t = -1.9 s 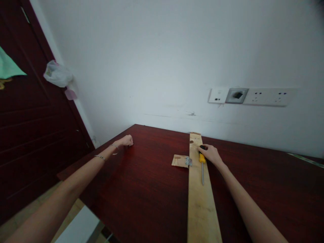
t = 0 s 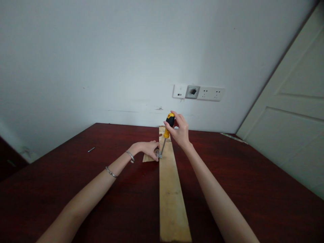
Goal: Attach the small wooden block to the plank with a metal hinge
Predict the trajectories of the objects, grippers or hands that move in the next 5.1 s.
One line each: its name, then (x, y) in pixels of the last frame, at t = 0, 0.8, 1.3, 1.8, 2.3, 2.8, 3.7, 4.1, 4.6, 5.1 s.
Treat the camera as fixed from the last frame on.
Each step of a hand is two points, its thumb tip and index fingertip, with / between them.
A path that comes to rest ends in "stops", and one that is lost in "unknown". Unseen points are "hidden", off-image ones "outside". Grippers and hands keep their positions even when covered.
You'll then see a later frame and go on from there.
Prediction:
yellow and black screwdriver: (167, 134) (164, 135) (164, 136) (161, 137) stops
right hand: (166, 122)/(169, 111) (162, 125)/(165, 112) (161, 125)/(164, 113) (156, 128)/(159, 117) (155, 122)/(159, 122) (157, 127)/(156, 125) (156, 128)/(156, 123) (157, 129)/(154, 122) stops

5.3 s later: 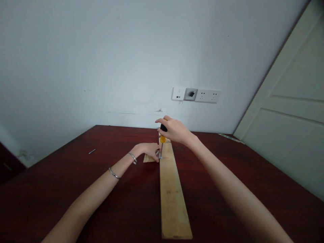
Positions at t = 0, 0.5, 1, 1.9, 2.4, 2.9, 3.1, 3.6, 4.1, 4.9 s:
yellow and black screwdriver: (163, 139) (170, 130) (174, 154) (172, 157) stops
silver screw: hidden hidden hidden hidden hidden hidden hidden (156, 144) (158, 144) (160, 138)
left hand: (157, 163)/(161, 155) (157, 163)/(160, 154) (158, 156)/(158, 151) (158, 158)/(158, 159) (159, 158)/(159, 158) (158, 155)/(159, 154) (157, 153)/(158, 152) (153, 144)/(153, 144) (154, 144)/(155, 144) (160, 139)/(160, 139)
right hand: (159, 130)/(156, 123) (170, 117)/(175, 107) (169, 138)/(170, 141) (168, 143)/(168, 145) (167, 143)/(168, 145) (167, 144)/(167, 145) (166, 144)/(167, 145) (161, 144)/(160, 144) (158, 146)/(158, 148) (161, 141)/(160, 143)

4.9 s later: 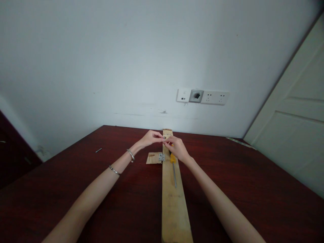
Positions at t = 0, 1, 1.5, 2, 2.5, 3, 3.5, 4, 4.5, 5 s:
yellow and black screwdriver: (173, 159) (173, 159) (173, 159) (173, 159) (173, 159) (173, 160) (173, 160) (178, 145) (173, 133) (171, 133)
silver screw: (164, 140) (116, 146) (96, 149) stops
left hand: (164, 141)/(164, 140) (106, 138)/(104, 139) (100, 147)/(96, 146) (110, 140)/(109, 138) (140, 147)/(143, 140) (154, 167)/(161, 150) (156, 166)/(160, 157) stops
right hand: (165, 143)/(163, 145) (173, 143)/(173, 146) (173, 144)/(173, 147) (174, 144)/(173, 145) (170, 149)/(171, 141) (168, 151)/(172, 144) (170, 151)/(172, 147) (175, 133)/(176, 132) (173, 126)/(180, 112) (170, 128)/(178, 113)

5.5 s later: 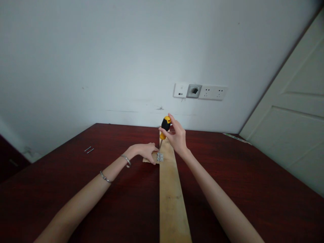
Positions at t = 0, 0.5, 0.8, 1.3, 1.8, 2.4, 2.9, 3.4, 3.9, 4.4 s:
right hand: (161, 129)/(169, 112) (160, 130)/(167, 114) (160, 130)/(167, 113) (161, 129)/(168, 112) (160, 130)/(167, 113) (161, 129)/(167, 113) (160, 127)/(162, 117) (162, 128)/(159, 118) (156, 131)/(153, 121) (152, 126)/(153, 124)

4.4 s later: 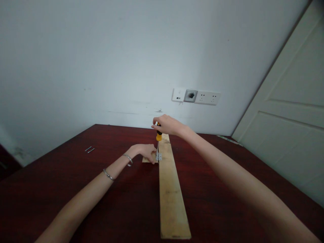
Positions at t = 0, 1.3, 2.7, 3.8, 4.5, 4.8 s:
left hand: (153, 165)/(154, 158) (153, 164)/(155, 158) (153, 165)/(155, 157) (154, 161)/(157, 151) (153, 156)/(155, 153) (153, 157)/(155, 154)

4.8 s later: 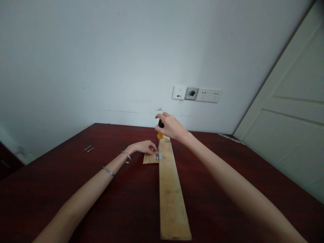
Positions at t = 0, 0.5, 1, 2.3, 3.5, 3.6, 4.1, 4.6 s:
yellow and black screwdriver: (160, 136) (166, 130) (172, 149) (169, 156) stops
left hand: (153, 156)/(156, 153) (154, 156)/(156, 153) (156, 155)/(157, 154) (156, 155)/(156, 154) (157, 155)/(157, 154) (158, 155)/(156, 154) (157, 154)/(157, 153) (157, 148)/(157, 146)
right hand: (158, 125)/(155, 118) (166, 118)/(166, 108) (168, 134)/(168, 131) (165, 143)/(163, 141) stops

